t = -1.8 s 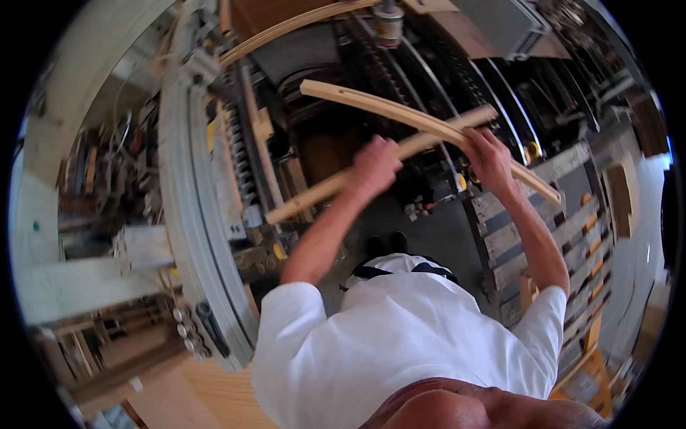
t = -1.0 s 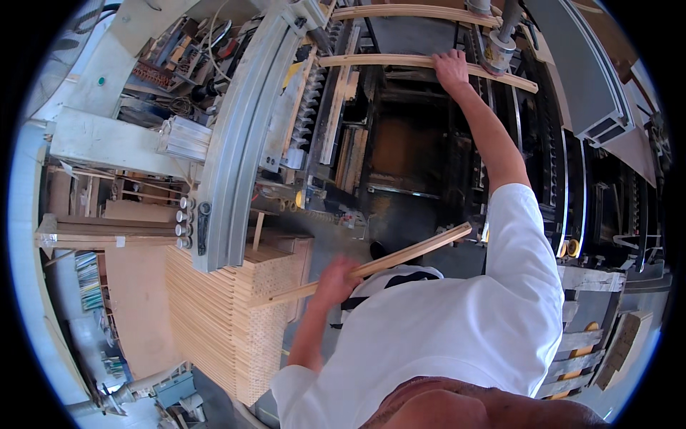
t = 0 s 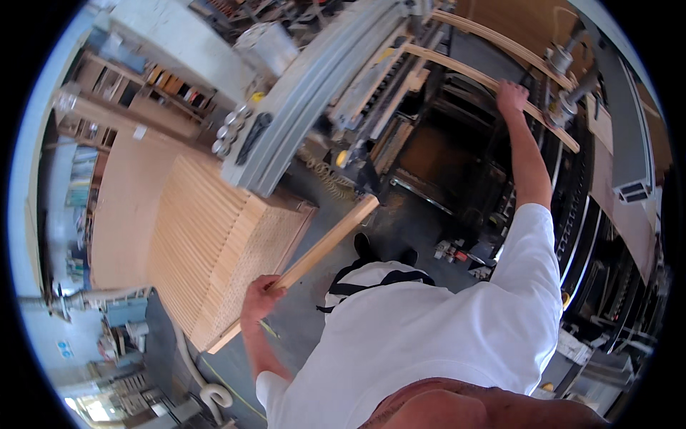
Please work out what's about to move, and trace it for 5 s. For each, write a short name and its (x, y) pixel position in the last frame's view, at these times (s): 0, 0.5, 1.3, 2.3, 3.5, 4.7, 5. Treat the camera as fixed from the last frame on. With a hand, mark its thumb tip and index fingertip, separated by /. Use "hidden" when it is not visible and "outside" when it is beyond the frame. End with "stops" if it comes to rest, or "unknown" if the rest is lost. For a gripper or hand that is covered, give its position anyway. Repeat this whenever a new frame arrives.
grooved wooden slat: (292, 276) (185, 283) hidden hidden hidden hidden hidden
grooved wooden slat: (499, 88) (499, 93) (499, 93) (499, 93) (498, 114) (350, 227) (315, 258)
grooved wooden slat: hidden hidden hidden outside (531, 283) (498, 89) (502, 91)
left hand: (285, 293)/(280, 280) (185, 280)/(186, 277) (182, 240)/(176, 237) (390, 305)/(395, 300) (491, 122)/(496, 111) (340, 244)/(336, 230) (300, 278)/(296, 277)
right hand: (503, 88)/(505, 85) (410, 130)/(412, 121) (383, 274)/(389, 266) outside (522, 305)/(539, 287) (488, 86)/(492, 83) (492, 87)/(494, 83)

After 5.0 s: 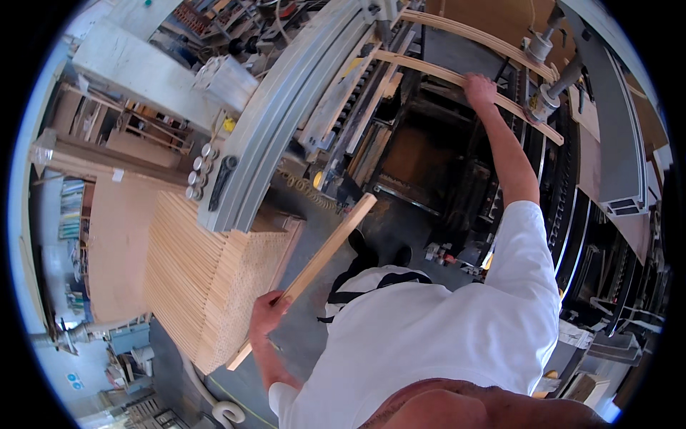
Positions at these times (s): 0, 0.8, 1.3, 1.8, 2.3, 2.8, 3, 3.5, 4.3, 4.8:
grooved wooden slat: (302, 281) (187, 306) (181, 302) hidden hidden hidden hidden hidden hidden hidden
grooved wooden slat: (478, 88) (469, 81) (469, 81) (469, 81) (469, 81) (469, 81) (469, 81) (474, 107) (376, 249) (325, 260)
grooved wooden slat: hidden hidden hidden hidden outside (468, 424) (479, 405) (517, 296) (472, 93) (467, 88)
left hand: (290, 301)/(287, 299) (177, 291)/(181, 294) (174, 281)/(170, 283) (303, 314)/(304, 302) (369, 328)/(373, 319) (401, 247)/(401, 238) (439, 165)/(439, 152) (475, 117)/(479, 106) (377, 263)/(384, 244) (326, 273)/(321, 257)
right hand: (467, 85)/(469, 80) (350, 214)/(350, 207) (361, 279)/(366, 272) (411, 364)/(420, 361) outside outside (469, 415)/(481, 414) (516, 324)/(531, 308) (473, 90)/(475, 86) (467, 87)/(467, 83)

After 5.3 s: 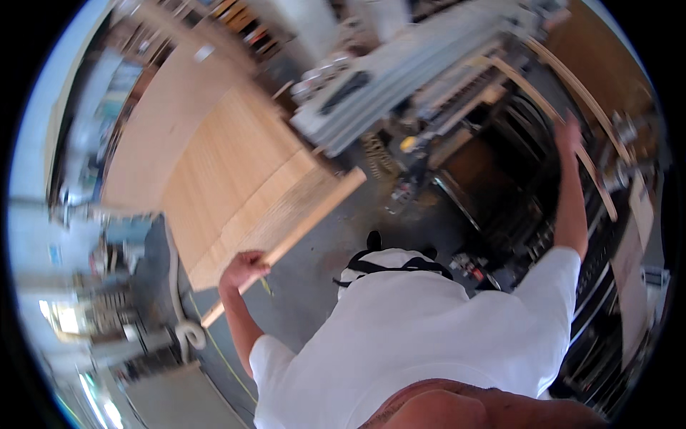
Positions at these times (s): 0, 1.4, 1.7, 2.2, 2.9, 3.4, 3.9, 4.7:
grooved wooden slat: (568, 131) (554, 92) (554, 92) (554, 92) (551, 120) (514, 199) (418, 226) (351, 233)
grooved wooden slat: hidden hidden hidden outside (488, 392) (561, 277) (555, 146) (562, 132)
left hand: (268, 269)/(267, 262) (211, 173)/(209, 166) (334, 233)/(341, 228) (392, 264)/(397, 261) (545, 136)/(551, 120) (524, 205)/(534, 197) (449, 246)/(458, 238) (363, 240)/(362, 230)
right hand: (557, 117)/(567, 107) (426, 310)/(436, 307) (424, 415)/(433, 420) outside (472, 400)/(490, 400) (555, 291)/(571, 276) (547, 134)/(547, 123) (551, 122)/(554, 117)

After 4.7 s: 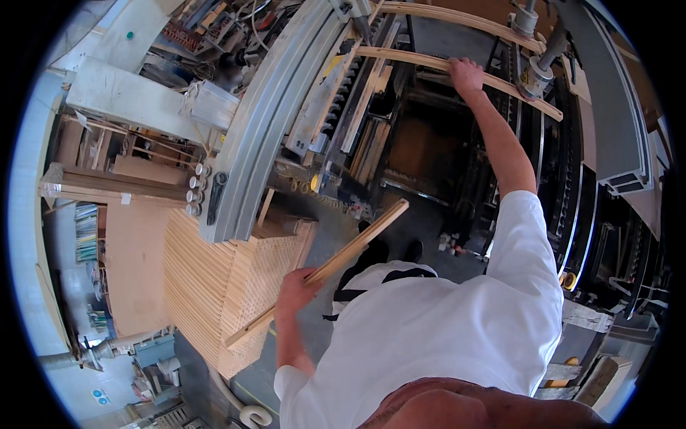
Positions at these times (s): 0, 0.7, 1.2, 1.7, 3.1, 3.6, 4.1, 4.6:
grooved wooden slat: (319, 275) (204, 305) (210, 304) hidden hidden hidden hidden hidden
grooved wooden slat: (467, 72) (458, 66) (458, 66) (458, 66) (458, 66) (467, 76) (421, 215) (381, 241)
grooved wooden slat: hidden hidden hidden hidden (462, 417) (511, 319) (493, 123) (465, 70)
left hand: (322, 283)/(318, 274) (212, 332)/(215, 328) (194, 299)/(195, 302) (185, 285)/(180, 282) (428, 190)/(429, 180) (466, 89)/(467, 73) (443, 241)/(450, 228) (388, 255)/(391, 239)
right hand: (452, 69)/(453, 62) (388, 105)/(392, 93) (351, 245)/(355, 236) (377, 299)/(385, 289) (447, 425)/(459, 426) (498, 342)/(516, 327) (489, 126)/(483, 105) (455, 74)/(458, 66)

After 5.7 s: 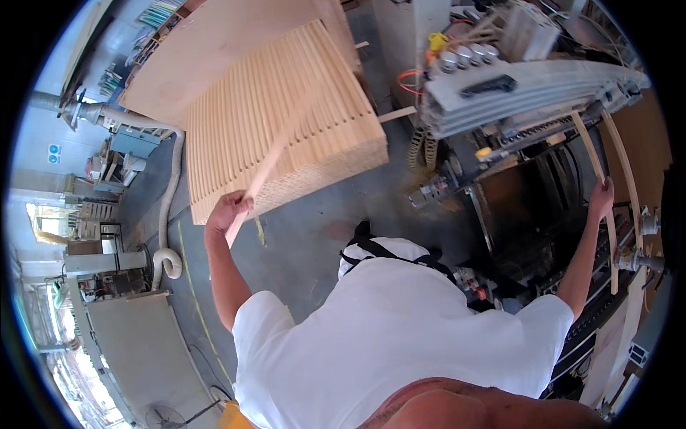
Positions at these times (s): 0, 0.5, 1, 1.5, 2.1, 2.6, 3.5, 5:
grooved wooden slat: (268, 166) (225, 149) (238, 135) hidden hidden hidden hidden hidden
grooved wooden slat: (607, 195) (598, 238) (598, 238) (598, 238) hidden hidden (614, 212) (366, 237)
grooved wooden slat: hidden hidden hidden hidden (353, 411) (347, 414) (481, 386) (609, 215)
left hand: (253, 202)/(254, 198) (230, 128)/(222, 132) (238, 126)/(231, 121) (253, 184)/(247, 157) (303, 227)/(313, 204) (371, 280)/(385, 268) (593, 200)/(603, 192) (360, 243)/(355, 234)
right hand: (598, 176)/(607, 178) (481, 211)/(486, 207) (448, 279)/(454, 275) (401, 367)/(409, 367) (346, 408)/(349, 414) (341, 412)/(342, 417) (470, 397)/(494, 394) (601, 187)/(606, 183)

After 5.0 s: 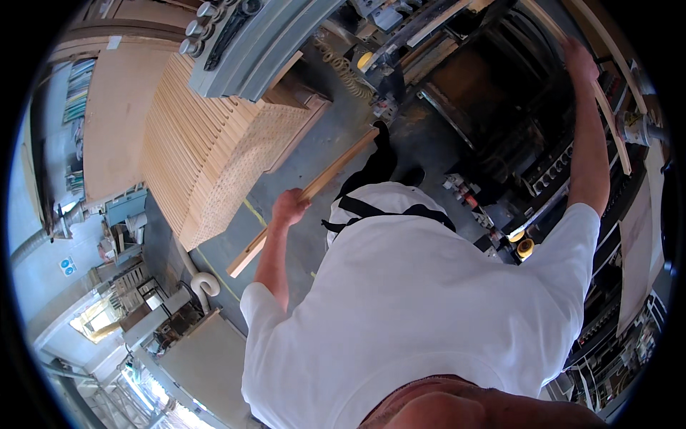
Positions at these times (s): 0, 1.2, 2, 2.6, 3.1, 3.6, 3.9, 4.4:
grooved wooden slat: (302, 199) (171, 209) (176, 180) hidden hidden hidden hidden hidden
grooved wooden slat: (587, 73) (577, 55) stops
grooved wooden slat: hidden hidden hidden (382, 358) (382, 358) (379, 364) (380, 366) (438, 348)
left hand: (309, 204)/(303, 197) (169, 200)/(175, 200) (190, 172)/(181, 163) (205, 197)/(190, 179) (255, 224)/(253, 209) (315, 216)/(319, 205) (394, 176)/(402, 164) (555, 63)/(568, 43)
right hand: (562, 41)/(567, 35) (407, 108)/(411, 97) (367, 269)/(375, 265) (380, 354)/(388, 359) (380, 357)/(387, 360) (376, 360)/(379, 362) (373, 367)/(379, 368) (406, 358)/(423, 363)

